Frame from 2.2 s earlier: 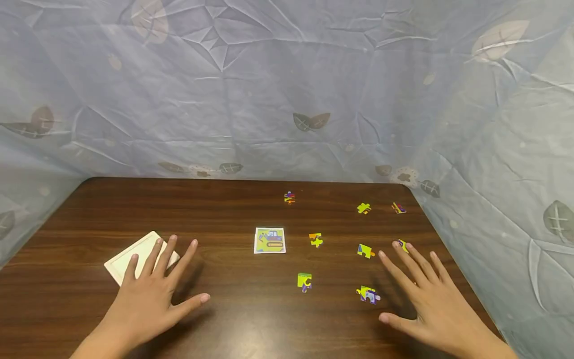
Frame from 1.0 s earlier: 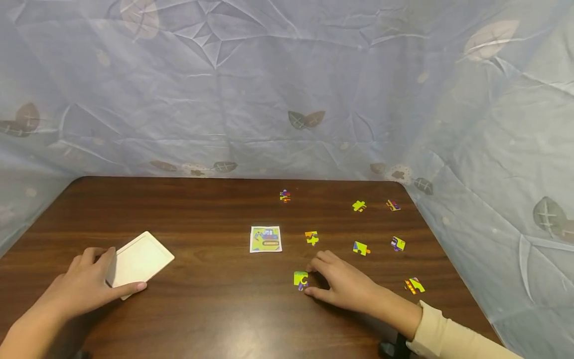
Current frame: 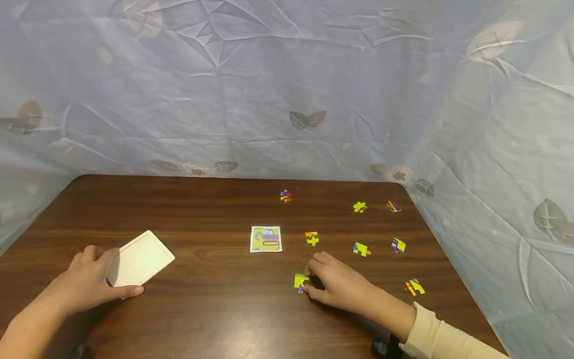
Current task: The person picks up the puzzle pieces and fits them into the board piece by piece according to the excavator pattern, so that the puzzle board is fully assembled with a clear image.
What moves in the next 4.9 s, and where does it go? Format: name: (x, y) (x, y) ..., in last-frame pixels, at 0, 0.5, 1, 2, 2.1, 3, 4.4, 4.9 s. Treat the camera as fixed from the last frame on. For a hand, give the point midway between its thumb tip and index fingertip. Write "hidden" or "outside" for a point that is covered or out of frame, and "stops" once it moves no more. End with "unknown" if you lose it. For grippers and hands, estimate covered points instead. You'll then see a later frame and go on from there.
square wooden puzzle board: (142, 262) (156, 273) (214, 308) (255, 311) (260, 311) (274, 317) (272, 317) (275, 309)
green corner puzzle piece with purple tab: (301, 281) (303, 281) (305, 272) (274, 288) (271, 290) (259, 294) stops
left hand: (129, 266) (146, 277) (205, 312) (241, 311) (246, 311) (261, 309) (257, 309) (256, 310)
right hand: (305, 282) (308, 281) (311, 273) (281, 286) (278, 288) (267, 292) (265, 294) (325, 289)

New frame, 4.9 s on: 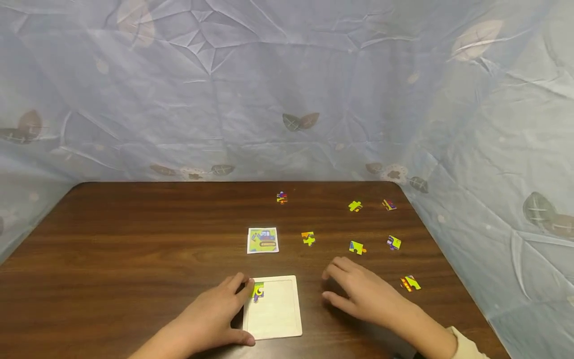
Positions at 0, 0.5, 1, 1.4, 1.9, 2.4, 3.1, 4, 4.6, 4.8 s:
green and lavender cab puzzle piece: (359, 289) (359, 291) (359, 290) (359, 291) (367, 279) (364, 277) (319, 279) (281, 286) (270, 289) (269, 289)
right hand: (321, 287) (359, 294) (360, 292) (362, 293) (371, 282) (369, 280) (326, 281) (288, 285) (278, 290) (276, 290)

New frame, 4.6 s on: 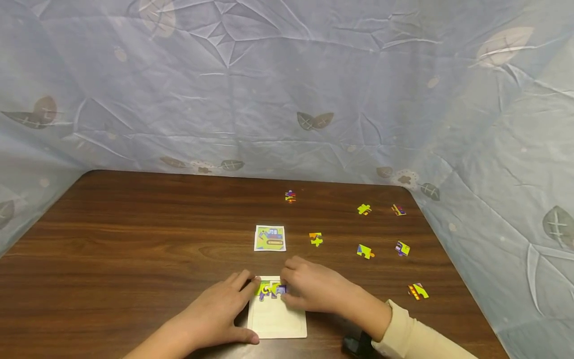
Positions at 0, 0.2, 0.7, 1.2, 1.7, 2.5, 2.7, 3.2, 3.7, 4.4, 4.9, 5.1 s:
right hand: (284, 290) (283, 290) (282, 289) (274, 292) (275, 292) (286, 281) (321, 269) (397, 250) (399, 250) (401, 251) (409, 247) (408, 244)

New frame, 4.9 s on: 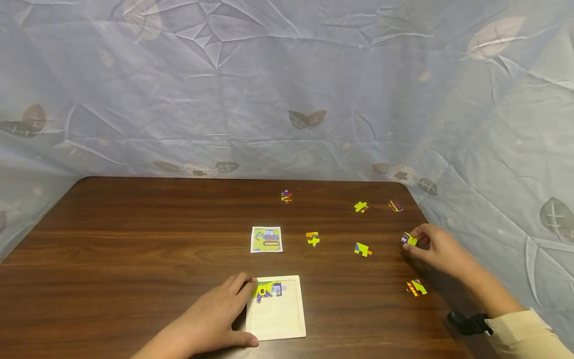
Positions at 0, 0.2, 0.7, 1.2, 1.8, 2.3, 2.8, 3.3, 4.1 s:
green corner puzzle piece with purple window: (409, 239) (407, 237) (401, 239) (366, 256) (327, 271) (301, 281) (288, 288) stops
right hand: (406, 243) (405, 241) (398, 243) (364, 260) (327, 276) (300, 284) (288, 292) stops

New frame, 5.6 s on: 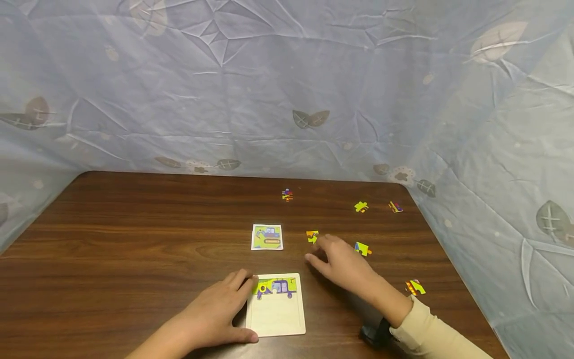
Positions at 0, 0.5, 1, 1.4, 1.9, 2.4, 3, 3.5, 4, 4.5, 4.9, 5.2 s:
square wooden puzzle board: (275, 305) (276, 304) (275, 305) (276, 305) (275, 305) (275, 305) (275, 305) (276, 306) (272, 321) stops
green and orange puzzle piece: (312, 236) (313, 236) (317, 238) (316, 238) (319, 236) (324, 230) (307, 247) (281, 276) (262, 300) (259, 302) stops
right hand: (308, 257) (315, 243) (319, 238) (319, 240) (322, 238) (328, 233) (312, 250) (288, 277) (268, 299) (264, 303) stops

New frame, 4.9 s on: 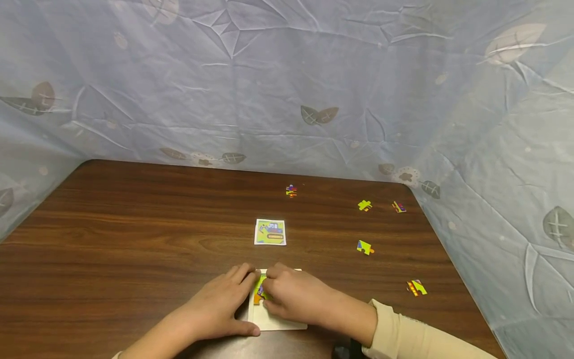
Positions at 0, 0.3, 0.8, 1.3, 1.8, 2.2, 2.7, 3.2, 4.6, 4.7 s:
square wooden puzzle board: (274, 319) (274, 320) (275, 319) (273, 316) (278, 302) stops
right hand: (269, 300) (266, 299) (261, 300) (261, 299) (270, 275) (299, 207) (298, 194) (295, 190) (301, 193) (303, 191)

